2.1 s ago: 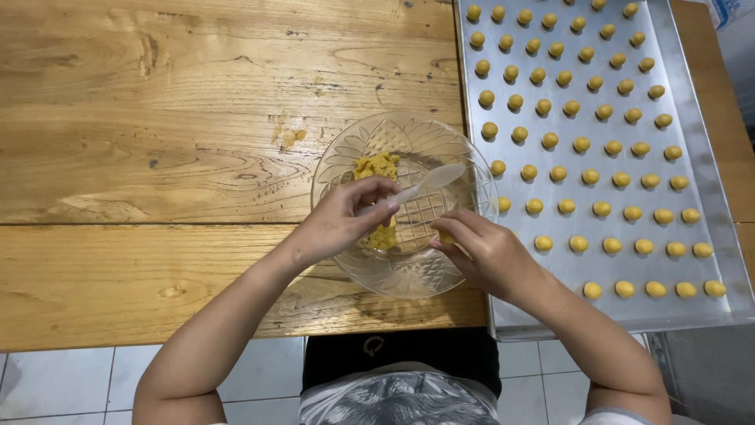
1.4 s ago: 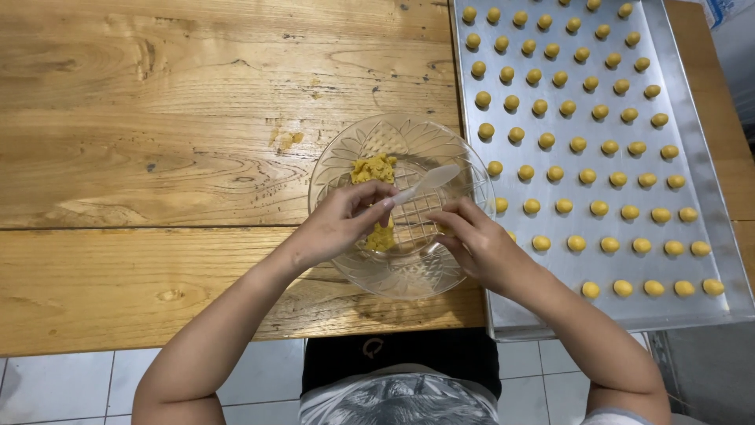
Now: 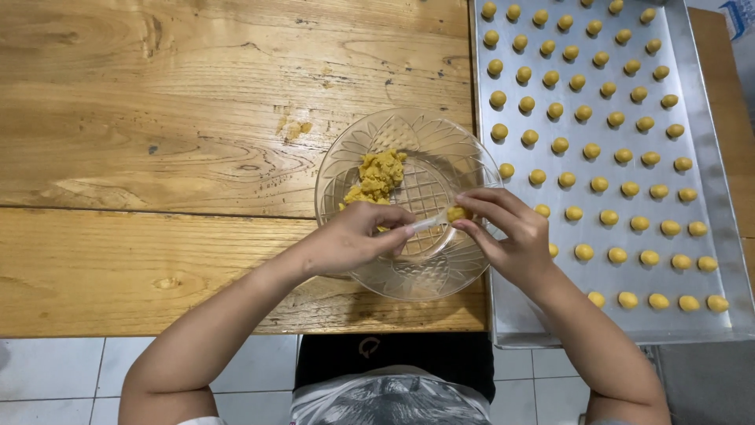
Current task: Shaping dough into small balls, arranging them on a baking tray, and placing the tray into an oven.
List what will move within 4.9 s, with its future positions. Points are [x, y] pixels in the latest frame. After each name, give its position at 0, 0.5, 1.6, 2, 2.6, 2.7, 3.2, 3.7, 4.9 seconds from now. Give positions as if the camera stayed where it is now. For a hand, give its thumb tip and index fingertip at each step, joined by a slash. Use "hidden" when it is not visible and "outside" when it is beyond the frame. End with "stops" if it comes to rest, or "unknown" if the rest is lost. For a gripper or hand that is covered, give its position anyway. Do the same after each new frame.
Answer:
translucent plastic spoon: [432, 221] [440, 225] [440, 218] [445, 224] [442, 216] [443, 223] [406, 200] [432, 288] [432, 288]
small yellow dough ball: [459, 214] [467, 218] [470, 207] [474, 214] [466, 202] [467, 203] [561, 187] hidden hidden
left hand: [409, 230]/[423, 233] [419, 245]/[429, 233] [414, 230]/[425, 221] [417, 238]/[431, 230] [420, 237]/[429, 223] [423, 250]/[433, 230] [398, 204]/[396, 175] [522, 202]/[527, 151] [420, 264]/[481, 230]
right hand: [454, 219]/[453, 197] [462, 225]/[453, 209] [502, 197]/[471, 176] [496, 189]/[482, 196] [456, 214]/[474, 180] [455, 210]/[471, 187] [556, 197]/[560, 179] [473, 228]/[479, 227] [464, 308]/[432, 186]

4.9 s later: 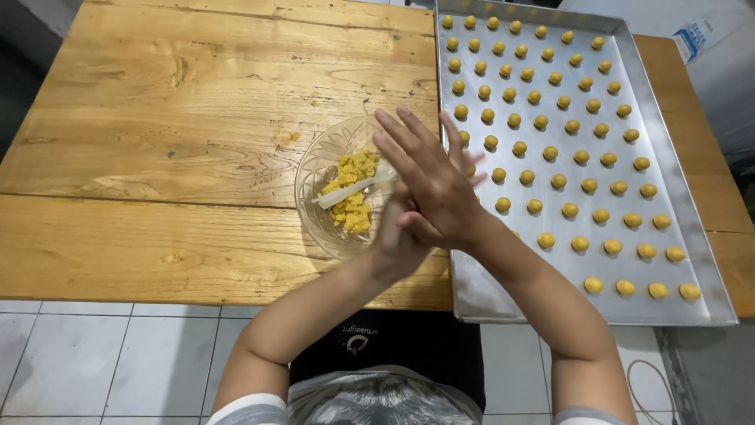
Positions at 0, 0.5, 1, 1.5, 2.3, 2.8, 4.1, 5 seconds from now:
small yellow dough ball: hidden hidden hidden hidden hidden hidden [481, 230] [534, 250]
left hand: [375, 224]/[410, 178] [406, 148]/[449, 120] [421, 159]/[462, 129] [375, 163]/[369, 119] [406, 240]/[387, 153] [373, 183]/[380, 168] [482, 220]/[497, 211] [453, 204]/[459, 177]
right hand: [396, 237]/[369, 144] [389, 264]/[341, 181] [397, 234]/[371, 148] [386, 251]/[353, 166] [386, 233]/[359, 153] [374, 241]/[345, 167] [468, 229]/[483, 209] [531, 256]/[525, 241]

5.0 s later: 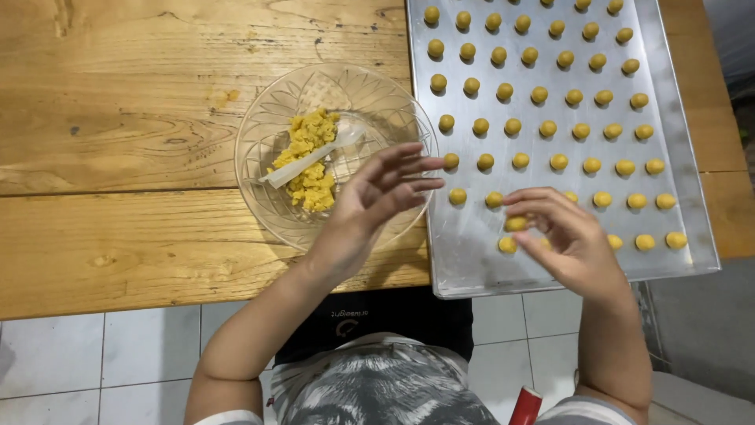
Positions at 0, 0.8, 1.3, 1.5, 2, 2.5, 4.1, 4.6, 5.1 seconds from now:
small yellow dough ball: [516, 223] [465, 250] [429, 257] stops
clear glass bowl with dough: [336, 158] [336, 158] [336, 158] [334, 156] [233, 119] [143, 74] [81, 64] stops
metal baking tray with dough balls: [551, 118] [551, 118] [551, 118] [551, 118] [551, 118] [551, 118] [520, 100] [424, 35] outside
left hand: [415, 193]/[426, 148] [342, 198]/[355, 165] [247, 199]/[204, 151] [252, 203]/[236, 168] [185, 207]/[137, 169] [233, 229]/[170, 193] [383, 149]/[351, 176] [232, 71]/[252, 51] outside
right hand: [513, 234]/[505, 216] [465, 262]/[460, 244] [444, 182]/[441, 135] [435, 174]/[434, 129] [334, 143]/[337, 103] [233, 110]/[247, 78] [654, 159]/[635, 174] [598, 159]/[580, 166] unknown

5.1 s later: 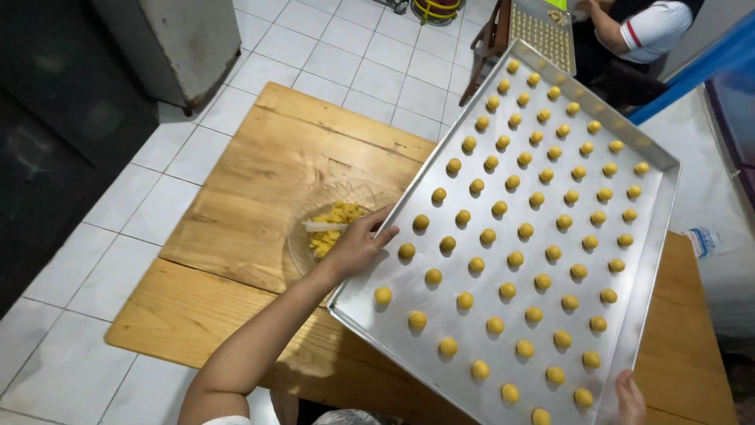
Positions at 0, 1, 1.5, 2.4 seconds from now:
metal baking tray with dough balls: [521, 233] [443, 197] [435, 199] [418, 205]
left hand: [401, 227]/[401, 200] [320, 195]/[327, 178] [308, 205]/[312, 188] [289, 208]/[294, 189]

